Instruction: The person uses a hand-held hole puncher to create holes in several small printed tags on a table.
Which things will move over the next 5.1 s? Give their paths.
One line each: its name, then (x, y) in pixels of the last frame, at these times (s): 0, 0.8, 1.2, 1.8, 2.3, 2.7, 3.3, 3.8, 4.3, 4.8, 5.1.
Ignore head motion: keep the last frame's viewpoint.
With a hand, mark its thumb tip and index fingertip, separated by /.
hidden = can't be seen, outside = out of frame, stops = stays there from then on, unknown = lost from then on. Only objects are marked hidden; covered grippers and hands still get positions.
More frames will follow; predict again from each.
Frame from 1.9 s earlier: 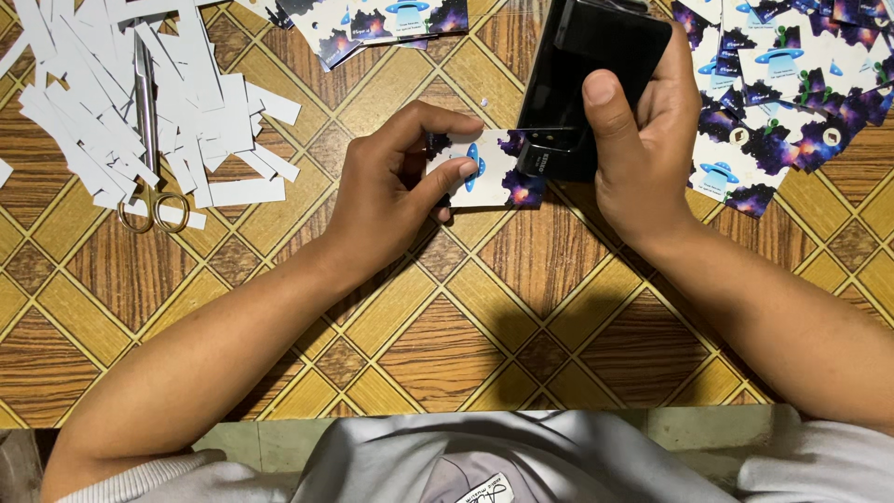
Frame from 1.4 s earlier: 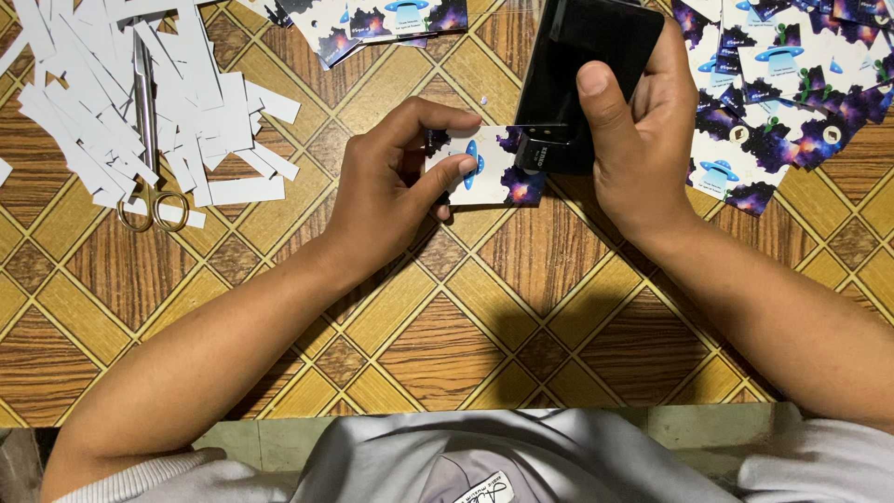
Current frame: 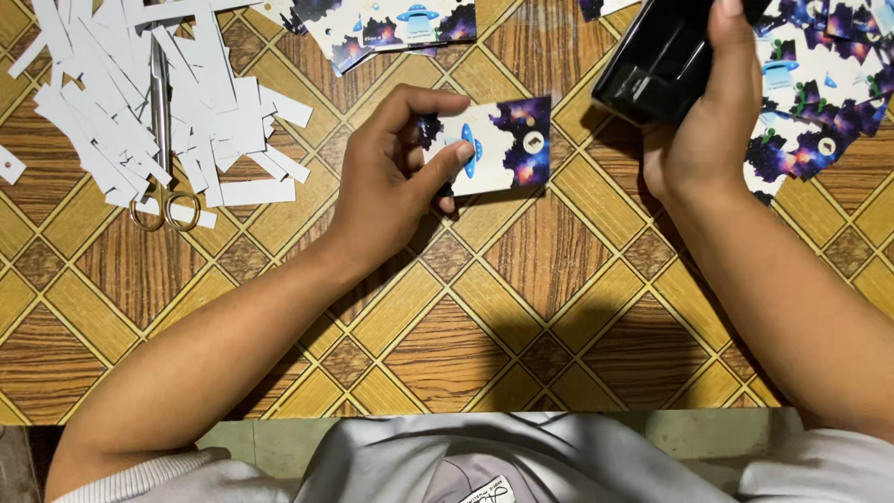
black hole puncher: (668, 56) (547, 147) (541, 161) stops
printed UFO tag, portrait design: (486, 147) (433, 89) (447, 101) (450, 107) (446, 99) (447, 95) (451, 100) stops
left hand: (470, 146)/(463, 107) (411, 102)/(389, 57) (416, 110)/(394, 70) (420, 118)/(398, 79) (435, 107)/(413, 68) (429, 107)/(406, 64) (431, 110)/(407, 67) (426, 115)/(402, 72) (423, 117)/(398, 76) (422, 115)/(398, 71) (423, 114)/(395, 69)
right hand: (728, 8)/outside (540, 149)/(557, 104) (527, 181)/(549, 113) (537, 181)/(553, 116) (537, 141)/(535, 112) (536, 155)/(545, 112) (534, 161)/(550, 119) (529, 179)/(549, 114) (529, 183)/(553, 118) (531, 176)/(549, 116) (534, 176)/(553, 119)

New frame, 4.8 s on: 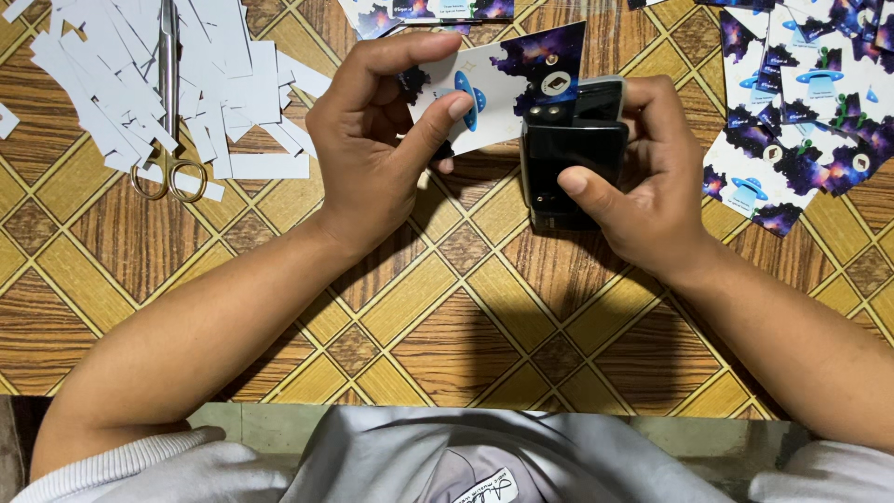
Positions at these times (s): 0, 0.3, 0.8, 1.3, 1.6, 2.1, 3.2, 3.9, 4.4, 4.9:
black hole puncher: (576, 156) (573, 156) (572, 154) (668, 90) (652, 90) (639, 117) stops
printed UFO tag, portrait design: (496, 89) (493, 88) (493, 86) (481, 67) (475, 72) (489, 74) outside stops
left hand: (463, 95)/(442, 44) (463, 94)/(439, 42) (461, 92)/(441, 41) (450, 78)/(424, 32) (453, 84)/(414, 46) (465, 96)/(410, 92) (502, 153)/(503, 57) (469, 110)/outside (454, 105)/outside (465, 113)/outside
right hand: (570, 170)/(593, 108) (573, 170)/(596, 111) (571, 168)/(602, 115) (678, 84)/(720, 33) (656, 55)/(650, 43) (644, 80)/(680, 84) (689, 41)/outside (689, 35)/outside outside (651, 16)/outside

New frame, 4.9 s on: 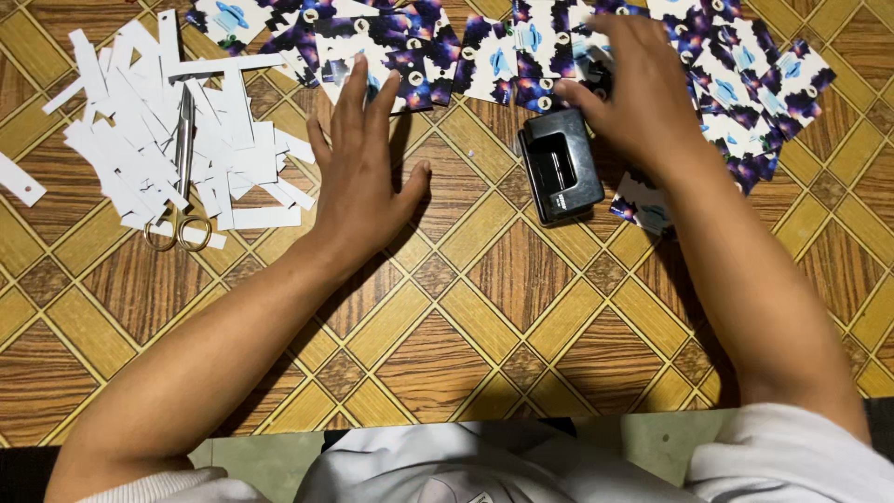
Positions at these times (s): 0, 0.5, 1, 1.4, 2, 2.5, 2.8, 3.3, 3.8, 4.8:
black hole puncher: (562, 166) (562, 166) (562, 166) (562, 166) (562, 166) (586, 146) (577, 126) (557, 117) (530, 125) (523, 129)
printed UFO tag, landscape design: (590, 59) (579, 54) (627, 22) (620, 45) (496, 157) (457, 141) (474, 160) (462, 162) (466, 170) (468, 170)
left hand: (427, 165)/(396, 75) (433, 171)/(425, 94) (534, 169)/(519, 84) (537, 157)/(556, 56) (482, 174)/(474, 146) (446, 154)/(435, 164) (465, 172)/(454, 165) (472, 179)/(457, 162) (478, 182)/(446, 164) (482, 187)/(459, 157)
right hand: (556, 89)/(586, 25) (572, 104)/(569, 23) (596, 67)/outside (609, 104)/outside (493, 235)/(499, 95) (588, 153)/(590, 143) (589, 114)/(596, 123) (581, 97)/(569, 109) (537, 107)/(537, 109) (529, 108)/(536, 116)

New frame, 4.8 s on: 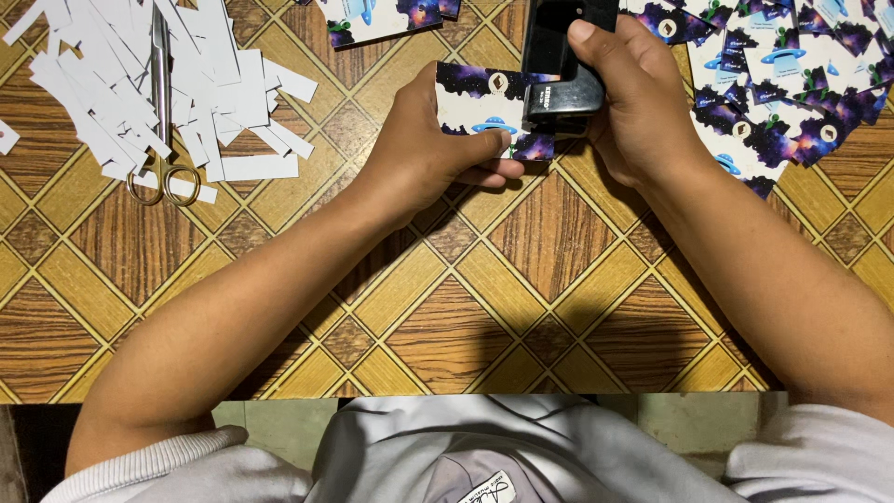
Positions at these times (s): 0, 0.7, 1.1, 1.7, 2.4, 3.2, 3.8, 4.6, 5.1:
black hole puncher: (566, 59) (567, 60) (566, 60) (566, 62) (577, 65) (609, 62) (616, 52) (602, 55) (606, 55)
printed UFO tag, landscape design: (494, 112) (493, 111) (491, 110) (492, 111) (498, 112) (491, 67) (480, 71) (479, 91) (480, 78)
left hand: (510, 134)/(484, 95) (506, 133)/(483, 94) (505, 132)/(482, 93) (505, 131)/(485, 94) (510, 132)/(487, 100) (504, 128)/(487, 93) (504, 110)/(494, 117) (509, 126)/(510, 136) (504, 120)/(489, 127)
right hand: (576, 28)/(584, 39) (576, 27)/(585, 45) (578, 31)/(577, 33) (581, 33)/(581, 32) (586, 39)/(589, 27) (627, 54)/(596, 28) (640, 33)/(626, 14) (627, 20)/(627, 45) (628, 25)/(628, 7)

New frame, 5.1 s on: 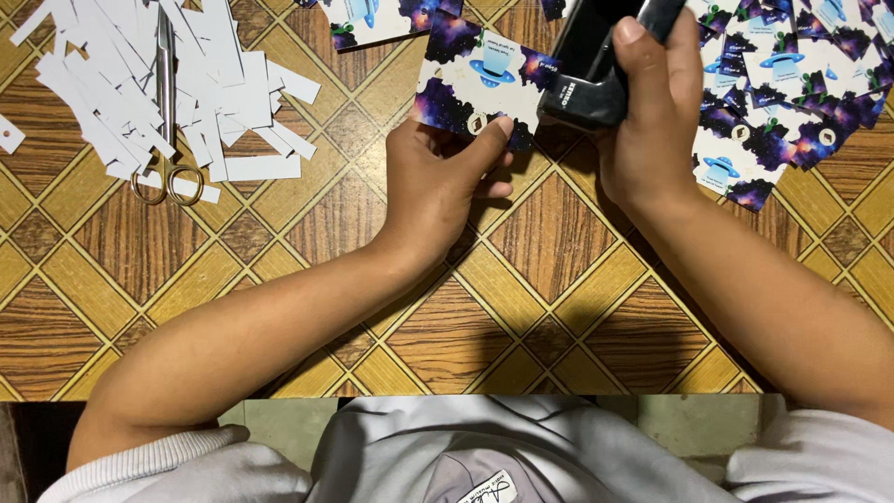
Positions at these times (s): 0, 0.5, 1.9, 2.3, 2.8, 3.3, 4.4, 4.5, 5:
black hole puncher: (606, 59) (601, 61) (571, 68) stops
printed UFO tag, landscape design: (482, 81) (475, 78) (488, 100) stops
left hand: (506, 123)/(491, 129) (501, 119)/(499, 131) (519, 136)/(512, 146) (516, 135)/(514, 135) (517, 134)/(517, 139) (515, 134)/(513, 136) stops
right hand: (628, 30)/(629, 12) (629, 26)/(600, 27) (589, 38)/(585, 44) (590, 36)/(581, 38) (589, 37)/(591, 48) (587, 36)/(595, 52) (591, 36)/(594, 45) (592, 36)/(591, 41) (589, 38)/(605, 56)

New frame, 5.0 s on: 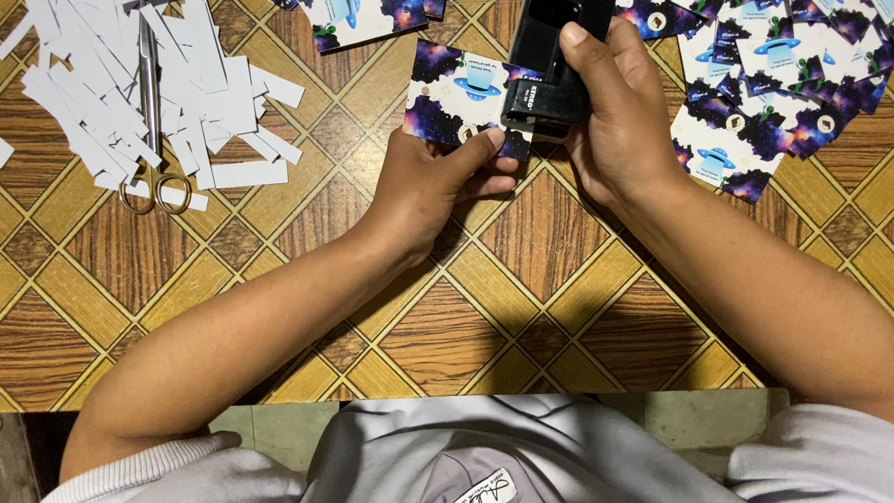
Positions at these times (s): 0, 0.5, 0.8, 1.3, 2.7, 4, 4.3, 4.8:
black hole puncher: (556, 61) (571, 64) (629, 47) (593, 124) (590, 138) (590, 138) (590, 138) (590, 125)
printed UFO tag, landscape design: (471, 101) (476, 97) (481, 69) (486, 97) (500, 86) outside stops
printed UFO tag, portrait design: hidden hidden hidden hidden hidden (630, 7) (603, 13) (456, 77)
left hand: (500, 132)/(497, 132) (502, 133)/(504, 131) (474, 122)/(465, 132) (456, 88)/(466, 62) (489, 134)/(462, 26) (470, 133)/(481, 69) (486, 115)/(486, 58) (442, 69)/(449, 73)
right hand: (572, 31)/(589, 49) (586, 19)/(569, 24) outside (577, 93)/(611, 91) (530, 146)/(572, 22) (626, 59)/outside (545, 101)/outside (578, 100)/(598, 105)

